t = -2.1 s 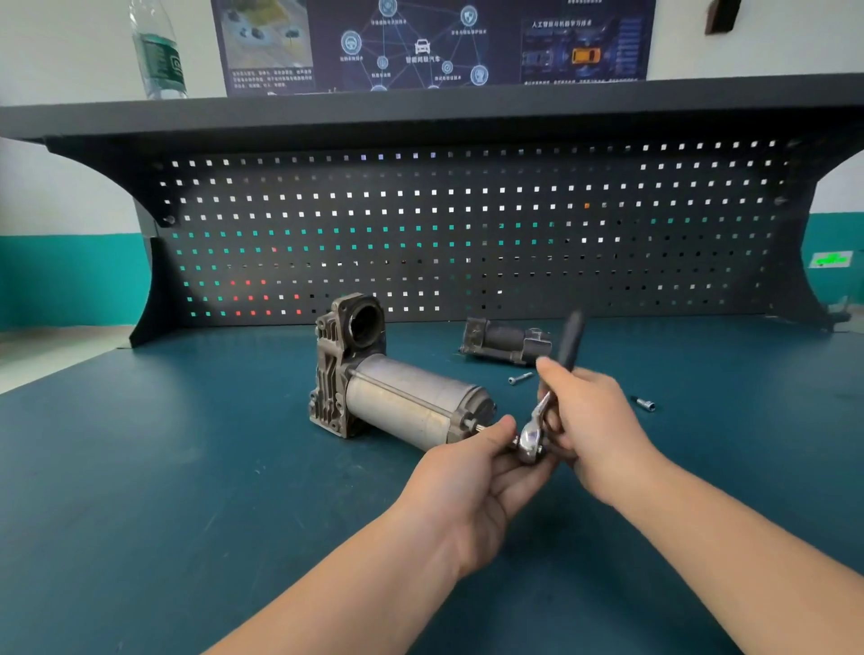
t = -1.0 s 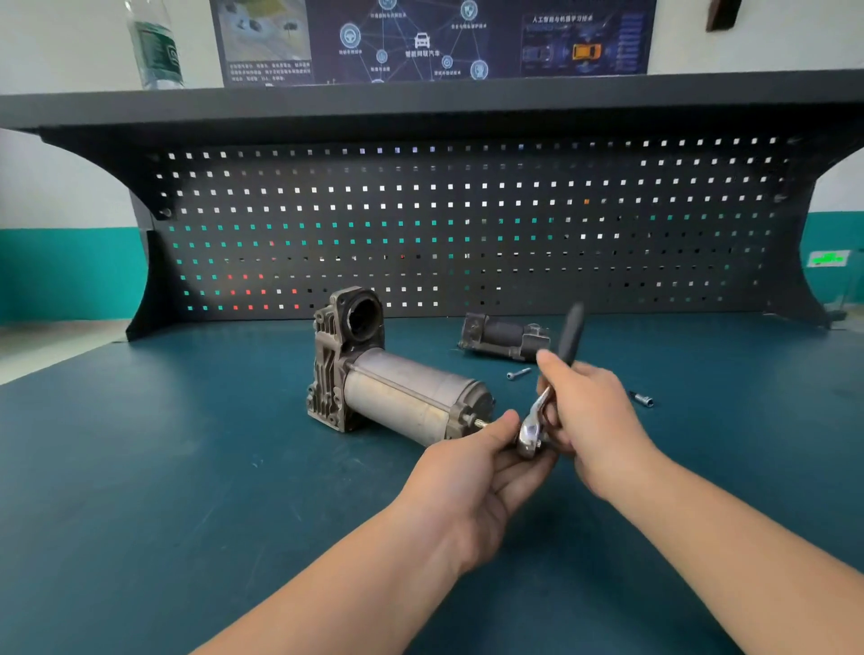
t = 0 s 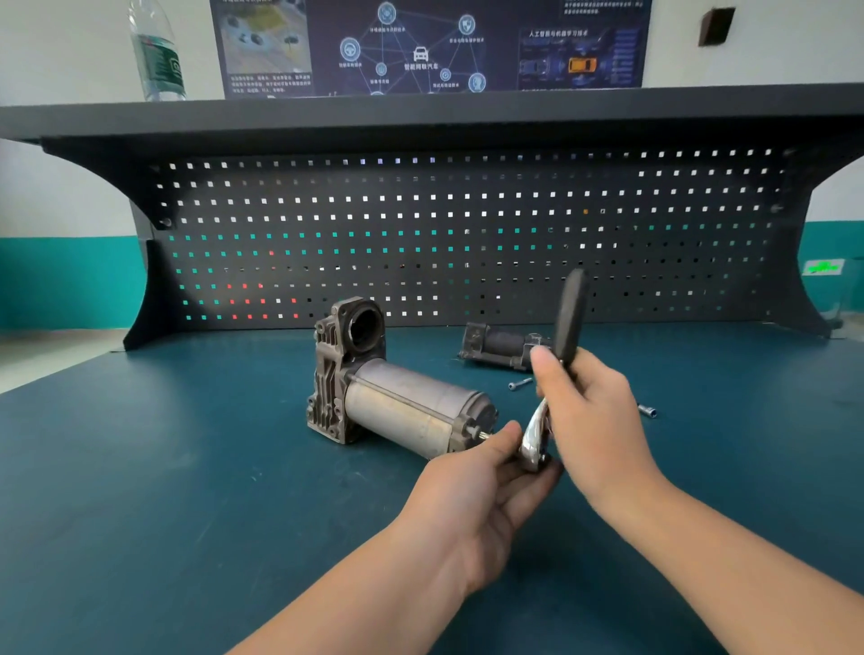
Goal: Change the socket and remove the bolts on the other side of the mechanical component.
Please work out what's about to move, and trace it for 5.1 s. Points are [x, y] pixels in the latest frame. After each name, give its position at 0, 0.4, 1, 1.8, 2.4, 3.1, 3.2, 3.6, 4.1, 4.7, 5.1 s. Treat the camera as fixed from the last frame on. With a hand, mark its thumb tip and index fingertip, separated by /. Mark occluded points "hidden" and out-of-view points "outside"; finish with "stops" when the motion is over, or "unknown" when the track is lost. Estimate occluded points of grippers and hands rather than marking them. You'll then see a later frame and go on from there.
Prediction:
ratchet wrench with black handle: [556, 371] [552, 373] [543, 379] [552, 372] [554, 368] [554, 406] [562, 375] [555, 415] [559, 396] [555, 417] [558, 371]
right hand: [532, 349]/[541, 395] [522, 364]/[527, 398] [512, 373]/[526, 409] [521, 356]/[526, 392] [526, 349]/[537, 393] [536, 372]/[540, 409] [540, 350]/[545, 393] [536, 380]/[542, 411] [543, 367]/[546, 407] [536, 383]/[539, 417] [533, 350]/[542, 395]

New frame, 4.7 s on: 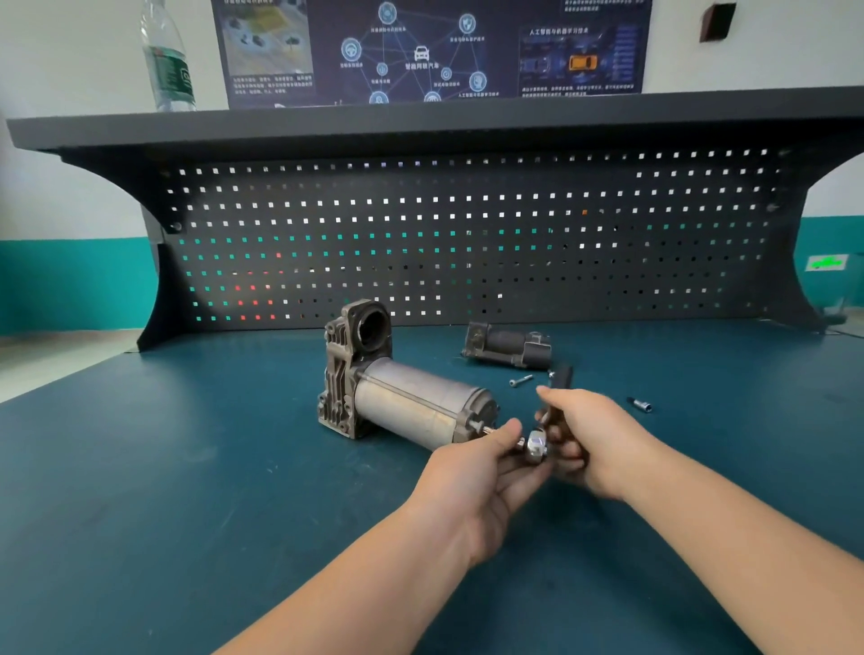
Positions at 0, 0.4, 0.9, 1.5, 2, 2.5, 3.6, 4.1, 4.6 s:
ratchet wrench with black handle: [552, 411] [554, 368] [556, 378] [554, 405] [556, 402] [555, 394] [557, 409] [562, 378] [538, 378]
right hand: [535, 379]/[538, 411] [531, 348]/[540, 391] [539, 358]/[545, 398] [535, 375]/[542, 406] [539, 372]/[545, 402] [539, 369]/[546, 403] [540, 388]/[545, 413] [543, 360]/[547, 393] [507, 374]/[530, 407]

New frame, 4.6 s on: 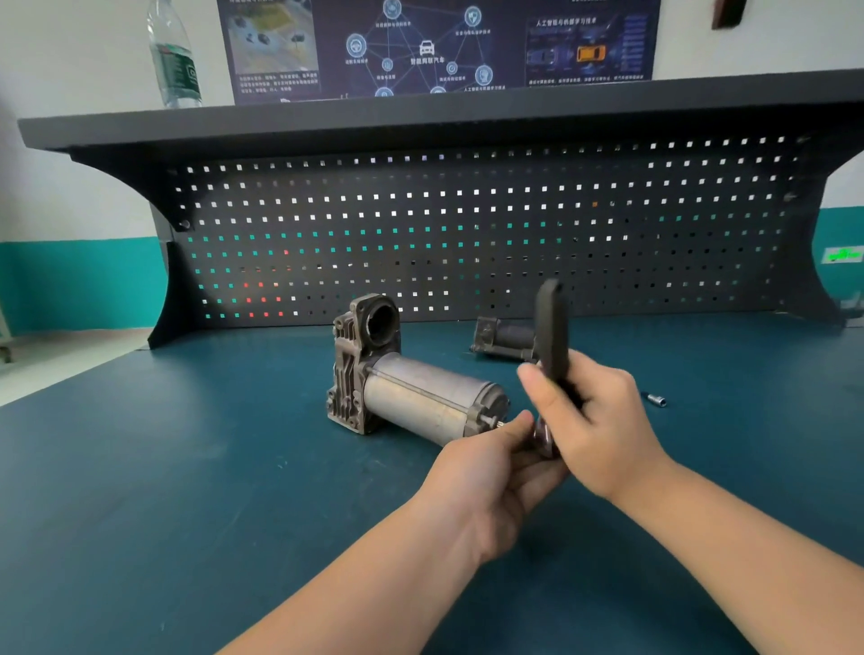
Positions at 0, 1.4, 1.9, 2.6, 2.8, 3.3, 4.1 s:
ratchet wrench with black handle: [551, 371] [572, 364] [551, 369] [545, 383] [573, 366] [557, 370] [565, 416]
right hand: [520, 368]/[543, 401] [543, 342]/[556, 387] [522, 362]/[541, 395] [516, 376]/[541, 410] [552, 347]/[561, 388] [525, 363]/[542, 405] [549, 404]/[554, 423]

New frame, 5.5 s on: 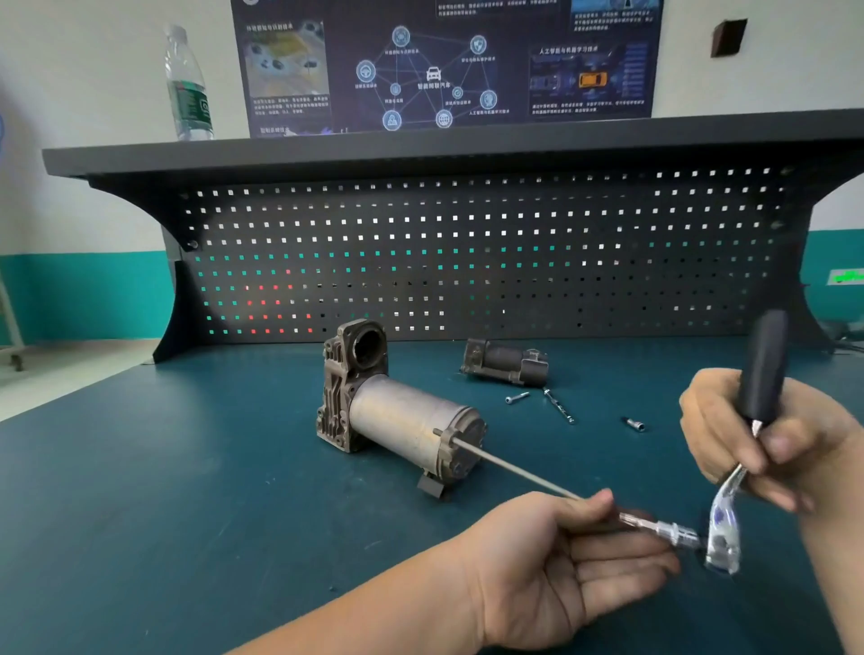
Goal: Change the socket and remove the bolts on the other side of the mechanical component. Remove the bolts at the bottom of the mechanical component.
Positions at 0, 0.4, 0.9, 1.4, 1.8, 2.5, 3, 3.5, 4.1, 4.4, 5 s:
ratchet wrench with black handle: [749, 446] [799, 364] [713, 395] [713, 395] [617, 427] [623, 419] [565, 375] [568, 386] [589, 376] [586, 382] [584, 388]
silver cylindrical compressor motor assembly: [394, 411] [394, 411] [394, 411] [394, 411] [400, 414] [348, 439] [373, 445] [424, 428] [415, 422] stops
long steel through-bolt: [533, 478] [623, 446] [577, 389] [575, 400] stops
long steel through-bolt: hidden hidden hidden hidden hidden [398, 413] [408, 423] [464, 402] stops
left hand: [620, 507]/[662, 543] [753, 547]/[769, 601] [600, 407]/[586, 414] [536, 354]/[529, 362] [404, 354]/[369, 340] [300, 399]/[291, 382] [324, 419]/[331, 404] [372, 374]/[354, 371] [548, 426]/[568, 436] [549, 436]/[567, 445] [545, 438]/[562, 447]
right hand: [726, 451]/[701, 461] [741, 311]/[756, 342] [708, 388]/[721, 393] [696, 390]/[722, 397] [603, 426]/[609, 427] [607, 412]/[616, 420] [537, 341]/[537, 390] [540, 347]/[537, 410] [553, 352]/[563, 406] [555, 358]/[564, 408] [554, 363]/[561, 409]

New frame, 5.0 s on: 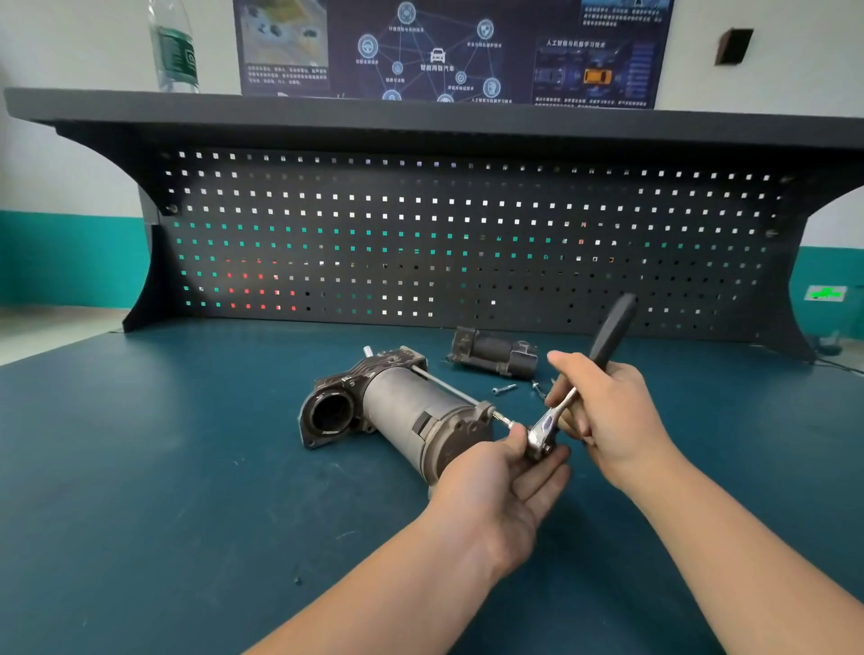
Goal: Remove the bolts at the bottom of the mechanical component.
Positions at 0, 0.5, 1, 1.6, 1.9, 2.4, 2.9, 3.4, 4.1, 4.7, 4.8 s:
ratchet wrench with black handle: [579, 382] [571, 416] [577, 417] [579, 385] [534, 376] [575, 369] [569, 418] [549, 371] [561, 363] [577, 407] [571, 425]
left hand: [535, 432]/[551, 442] [537, 430]/[543, 440] [531, 422]/[539, 440] [535, 413]/[550, 431] [538, 418]/[553, 426] [535, 408]/[549, 421] [538, 409]/[552, 420] [542, 410]/[555, 422] [536, 410]/[548, 424] stops
right hand: [549, 354]/[553, 403] [547, 405]/[550, 421] [567, 398]/[551, 416] [565, 353]/[550, 392] [488, 369]/[535, 415] [550, 342]/[559, 381] [560, 383]/[562, 409] [511, 359]/[529, 384] [530, 342]/[540, 377] [574, 380]/[570, 408] [566, 407]/[570, 428]

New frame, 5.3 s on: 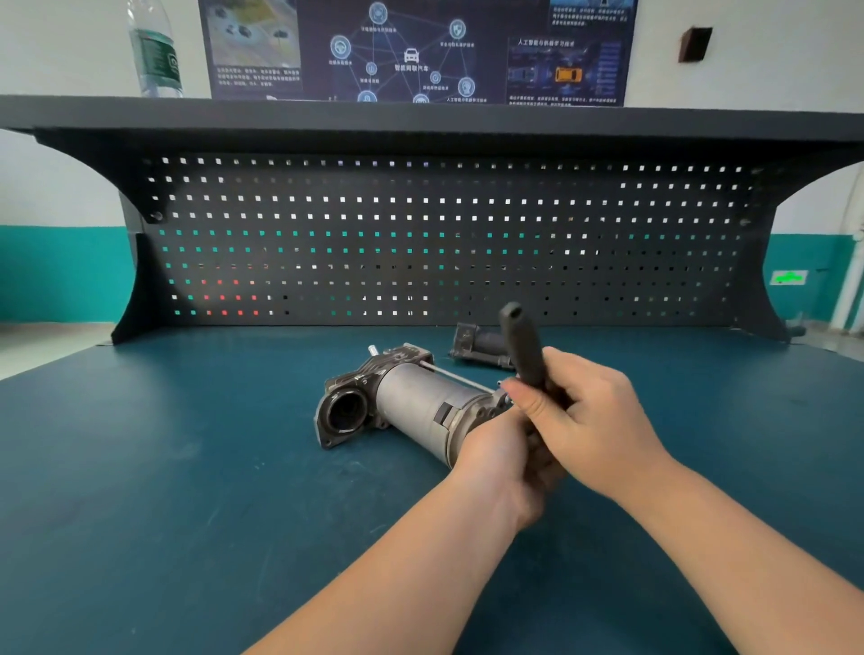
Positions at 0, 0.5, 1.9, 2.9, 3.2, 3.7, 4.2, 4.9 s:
ratchet wrench with black handle: [533, 375] [587, 406] [588, 350] [561, 356] [594, 373] [582, 351] [583, 412] [576, 350]
left hand: [539, 392]/[564, 394] [553, 399]/[567, 414] stops
right hand: [507, 377]/[535, 399] [579, 388]/[579, 406] [566, 331]/[568, 366] [534, 355]/[541, 377] [584, 354]/[577, 384] [554, 338]/[559, 371] [578, 394]/[576, 405] [554, 337]/[562, 370]

